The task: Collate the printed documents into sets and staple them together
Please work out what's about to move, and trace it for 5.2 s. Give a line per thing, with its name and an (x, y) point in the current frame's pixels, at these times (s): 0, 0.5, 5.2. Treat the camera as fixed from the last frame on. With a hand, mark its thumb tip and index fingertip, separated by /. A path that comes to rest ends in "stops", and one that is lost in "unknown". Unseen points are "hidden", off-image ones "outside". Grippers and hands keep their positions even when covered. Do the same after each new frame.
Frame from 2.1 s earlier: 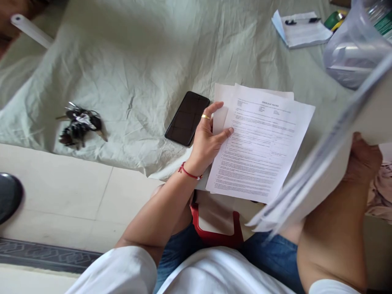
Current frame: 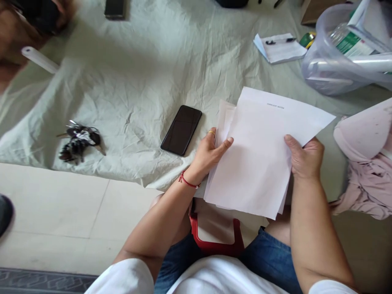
stack of white printed documents: (260, 151) (259, 133) (263, 187)
left hand: (234, 135)/(224, 139) (238, 126)/(232, 116) (254, 161)/(241, 175)
right hand: (283, 136)/(289, 130) (278, 150)/(279, 140) (293, 141)/(292, 130)

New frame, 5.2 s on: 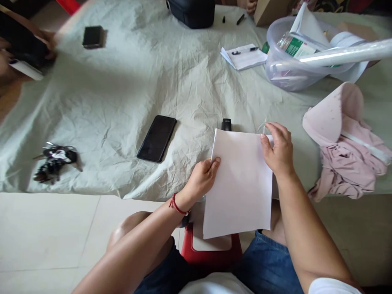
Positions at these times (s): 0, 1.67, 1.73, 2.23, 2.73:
stack of white printed documents: (239, 183) (248, 176) (248, 174) (247, 173) (246, 163)
left hand: (226, 158)/(216, 174) (224, 153)/(218, 164) (223, 155)/(217, 165) (217, 155)/(213, 164) (218, 158)/(209, 168)
right hand: (261, 135)/(261, 126) (268, 148)/(266, 151) (268, 149)/(266, 151) (267, 148)/(265, 149) (268, 144)/(267, 144)

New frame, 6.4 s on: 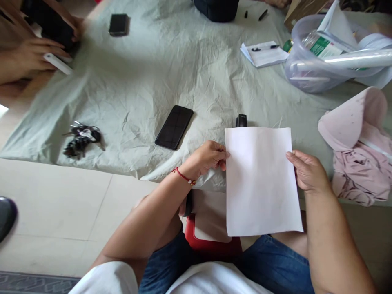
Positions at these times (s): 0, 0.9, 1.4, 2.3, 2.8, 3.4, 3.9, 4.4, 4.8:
stack of white printed documents: (262, 181) (277, 196) (274, 192) (271, 189) stops
small black stapler: (241, 121) (241, 121) (241, 121) (245, 127) stops
left hand: (227, 155)/(226, 161) (230, 148)/(230, 142) (229, 140)/(229, 136) (240, 136)/(248, 133) (234, 137)/(247, 131) (239, 140)/(247, 132) (239, 137)/(247, 135) (242, 138)/(248, 136) (242, 139)/(248, 139)

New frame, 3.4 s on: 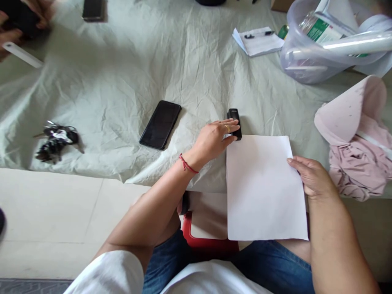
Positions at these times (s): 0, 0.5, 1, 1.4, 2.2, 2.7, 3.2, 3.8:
stack of white printed documents: (265, 188) (265, 187) (264, 187) (265, 187) (266, 192) (253, 183) (252, 137) (247, 139)
left hand: (231, 137)/(240, 128) (231, 134)/(240, 131) (235, 135)/(240, 132) (235, 136)/(241, 135) (234, 134)/(241, 133) (221, 105)/(227, 121) (231, 132)/(223, 139) (216, 124)/(216, 132)
right hand: (280, 162)/(285, 162) (281, 161)/(286, 162) (280, 162)/(287, 164) (280, 160)/(285, 162) (279, 161)/(284, 163) (282, 153)/(283, 159) (285, 123)/(292, 137) (272, 131)/(277, 128)

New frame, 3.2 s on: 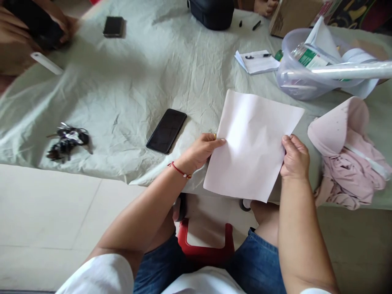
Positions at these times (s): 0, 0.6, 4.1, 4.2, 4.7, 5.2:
stack of white printed documents: (251, 145) (246, 147) (260, 143) (257, 138) (251, 145) (252, 143)
left hand: (233, 140)/(225, 146) (218, 132)/(218, 139) (217, 131)/(219, 138) (217, 131)/(219, 138) (211, 132)/(213, 133) (210, 134)/(215, 132)
right hand: (281, 134)/(287, 147) (269, 140)/(274, 138) (283, 133)/(290, 131) (280, 134)/(287, 132) (277, 134)/(281, 129) (277, 133)/(282, 128)

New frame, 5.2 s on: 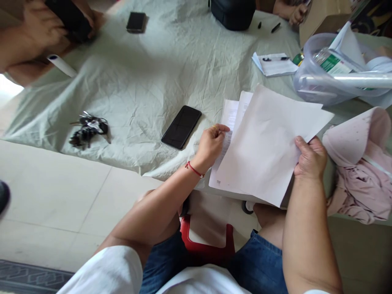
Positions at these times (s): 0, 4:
stack of white printed documents: (266, 145) (290, 162)
right hand: (293, 138)/(298, 133) (326, 140)/(321, 130)

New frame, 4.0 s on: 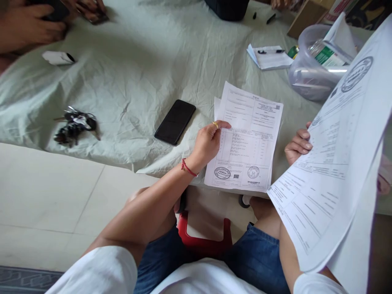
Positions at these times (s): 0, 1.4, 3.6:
stack of white printed documents: (285, 155) (285, 154) (271, 144)
right hand: (320, 134)/(314, 124) (323, 136)/(322, 127) (291, 129)/(296, 126)

